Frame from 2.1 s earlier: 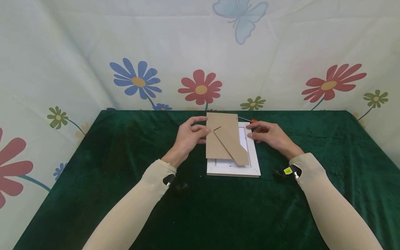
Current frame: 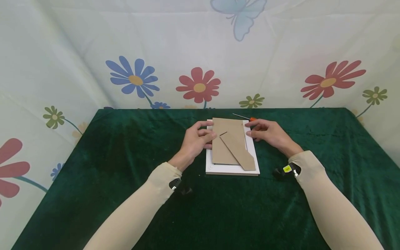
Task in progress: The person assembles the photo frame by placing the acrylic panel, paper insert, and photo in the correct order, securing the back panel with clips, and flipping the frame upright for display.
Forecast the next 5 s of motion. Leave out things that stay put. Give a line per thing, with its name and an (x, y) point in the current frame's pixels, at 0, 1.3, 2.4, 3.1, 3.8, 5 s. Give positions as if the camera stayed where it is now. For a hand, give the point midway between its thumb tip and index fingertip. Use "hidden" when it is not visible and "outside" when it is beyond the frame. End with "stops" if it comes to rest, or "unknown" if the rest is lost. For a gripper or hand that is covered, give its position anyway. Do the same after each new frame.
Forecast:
left hand: (210, 128) (213, 131) (213, 135) (213, 139) stops

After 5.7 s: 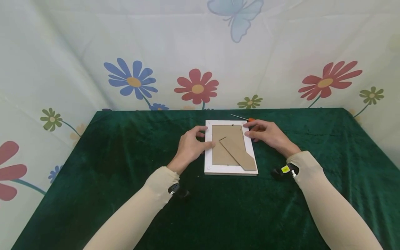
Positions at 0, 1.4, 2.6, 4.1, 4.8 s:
right hand: (239, 129) (236, 131) (255, 116) (251, 122) (252, 121)

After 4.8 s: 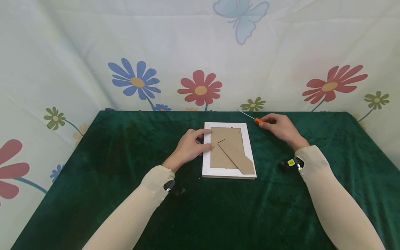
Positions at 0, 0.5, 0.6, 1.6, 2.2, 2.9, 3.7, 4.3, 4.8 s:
orange-handled screwdriver: (256, 120) (256, 123) (257, 123) (253, 129) stops
right hand: (255, 123) (255, 125) (255, 125) (251, 130) stops

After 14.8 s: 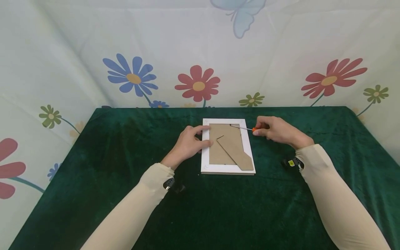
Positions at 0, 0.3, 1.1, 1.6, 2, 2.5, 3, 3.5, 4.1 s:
brown back panel with stand: (226, 144) (226, 144) (225, 143) (222, 142) (218, 140) stops
white photo frame: (227, 145) (227, 145) (226, 145) (223, 143) (219, 142) stops
left hand: (206, 134) (206, 135) (205, 133) (201, 132) (198, 131) stops

